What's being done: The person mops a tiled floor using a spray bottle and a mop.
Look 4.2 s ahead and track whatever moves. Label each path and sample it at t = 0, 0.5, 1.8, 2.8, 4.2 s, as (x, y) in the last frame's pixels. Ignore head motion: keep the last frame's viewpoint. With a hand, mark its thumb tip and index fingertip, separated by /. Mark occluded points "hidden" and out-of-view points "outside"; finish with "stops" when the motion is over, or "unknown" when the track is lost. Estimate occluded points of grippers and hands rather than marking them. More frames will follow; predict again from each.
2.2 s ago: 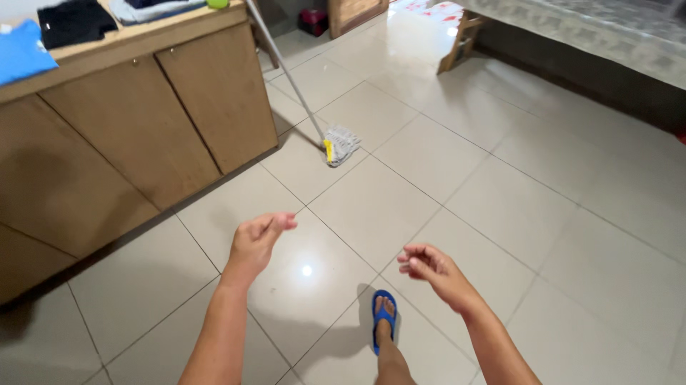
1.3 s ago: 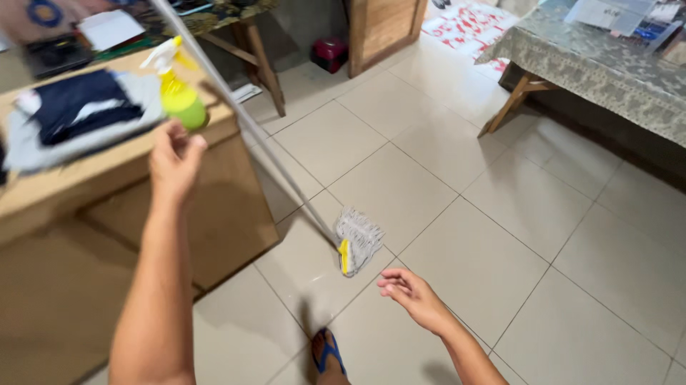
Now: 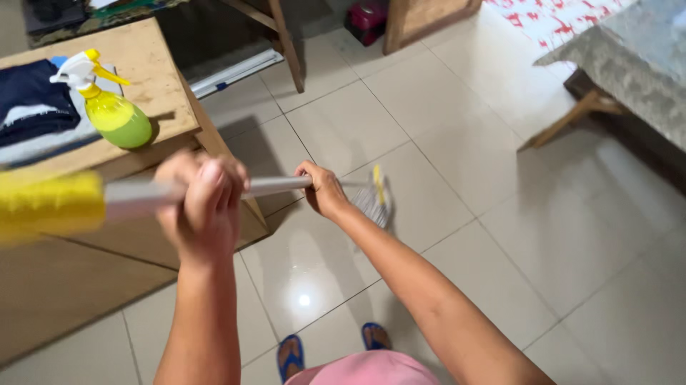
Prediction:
string mop with gray pole and yellow grip: (287, 184) (310, 255) (498, 122) (352, 286) (493, 187)
left hand: (212, 166)/(208, 200) outside (585, 95)/(562, 110) outside (571, 180)/(553, 200)
right hand: (304, 179)/(299, 172) (307, 257)/(308, 249) (489, 130)/(490, 128) (342, 331)/(344, 329) (499, 193)/(503, 190)

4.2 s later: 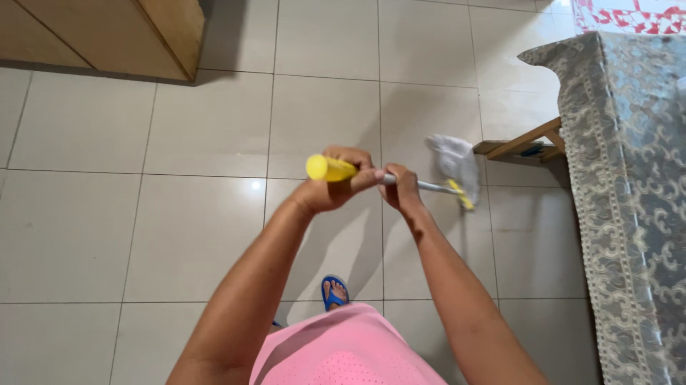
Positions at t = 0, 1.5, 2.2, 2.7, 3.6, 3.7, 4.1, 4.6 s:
string mop with gray pole and yellow grip: (394, 180) (105, 244) (252, 11) outside outside outside outside outside
left hand: (384, 177)/(358, 186) outside/(8, 333) (239, 27)/(234, 41) outside outside/(42, 3) outside/(35, 12) outside outside
right hand: (380, 180)/(385, 180) (127, 243)/(129, 239) (299, 120)/(308, 93) (351, 105)/(362, 94) (256, 79)/(244, 64) (252, 84)/(239, 68) (278, 73)/(269, 58) (316, 67)/(317, 59)

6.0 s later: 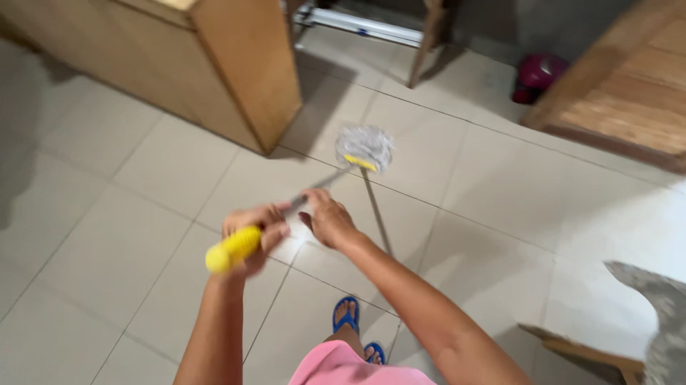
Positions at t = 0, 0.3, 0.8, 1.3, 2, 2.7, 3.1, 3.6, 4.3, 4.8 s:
string mop with gray pole and yellow grip: (300, 201) (348, 122) (372, 108) (330, 223) (405, 137) (460, 70) (425, 129) (431, 141) (445, 72) (445, 81)
left hand: (288, 220)/(272, 234) (339, 137)/(329, 146) (375, 127)/(368, 137) (316, 289)/(296, 298) (394, 154)/(380, 165) (452, 87)/(452, 96) (420, 161)/(405, 170) (424, 167)/(418, 168) (436, 109)/(429, 116) (444, 137)/(436, 139)
right hand: (303, 218)/(305, 198) (387, 243)/(393, 224) (406, 240)/(410, 226) (302, 261)/(301, 247) (383, 178)/(393, 144) (462, 252)/(467, 244) (422, 231)/(425, 214) (422, 232)/(424, 214) (459, 200)/(463, 191) (452, 203)/(457, 192)

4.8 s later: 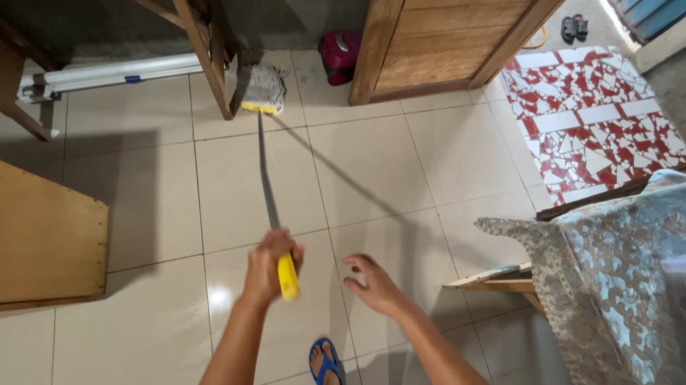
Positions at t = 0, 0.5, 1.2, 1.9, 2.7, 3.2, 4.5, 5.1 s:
string mop with gray pole and yellow grip: (265, 178) (265, 169) (254, 115) (259, 273) (298, 122) (296, 350) (273, 376) (466, 268)
left hand: (298, 238)/(291, 246) (291, 217)/(285, 225) (266, 142)/(268, 152) (268, 334)/(264, 347) (317, 156)/(319, 161) outside outside (495, 343)/(483, 341)
right hand: (345, 282)/(344, 263) (346, 279)/(345, 261) (367, 296)/(368, 275) (346, 322)/(345, 299) (395, 346)/(396, 329) (304, 348)/(322, 296) (244, 344)/(262, 348) (430, 254)/(441, 260)

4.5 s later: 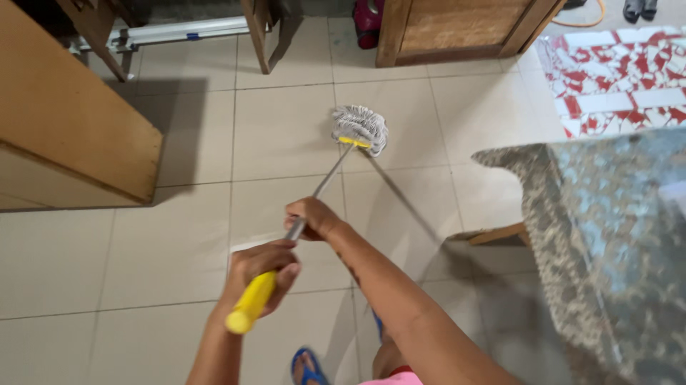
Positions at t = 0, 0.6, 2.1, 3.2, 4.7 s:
string mop with gray pole and yellow grip: (307, 212) (482, 162) (219, 223) (444, 146) (417, 217)
left hand: (295, 257)/(291, 263) (496, 194)/(486, 192) (231, 296)/(221, 308) (425, 181)/(419, 175) (386, 248)/(379, 249)
right hand: (284, 208)/(298, 214) (453, 170)/(463, 174) (220, 258)/(223, 256) (412, 172)/(417, 169) (393, 215)/(393, 221)

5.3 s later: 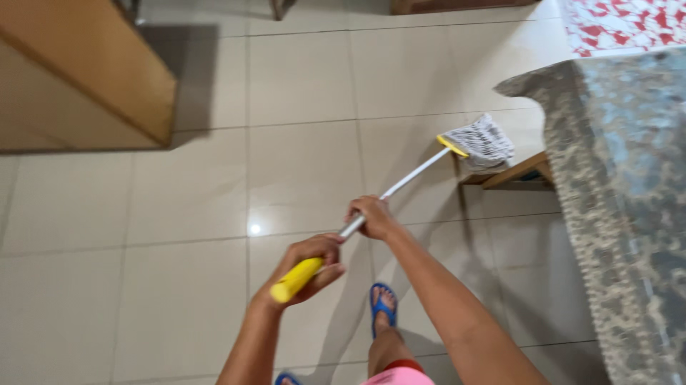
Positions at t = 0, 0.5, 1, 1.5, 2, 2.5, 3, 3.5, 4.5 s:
string mop with gray pole and yellow grip: (377, 203) (153, 329) (124, 368) (312, 328) (409, 282) (259, 321) outside (85, 340) (285, 182)
left hand: (343, 267)/(324, 268) outside outside outside (410, 362)/(394, 360) outside outside outside (273, 242)/(255, 243)
right hand: (352, 225)/(350, 220) (163, 344)/(161, 343) (139, 370)/(144, 360) (298, 317)/(303, 302) (391, 267)/(392, 269) (251, 314)/(254, 309) outside (93, 337)/(105, 332) (276, 186)/(282, 187)

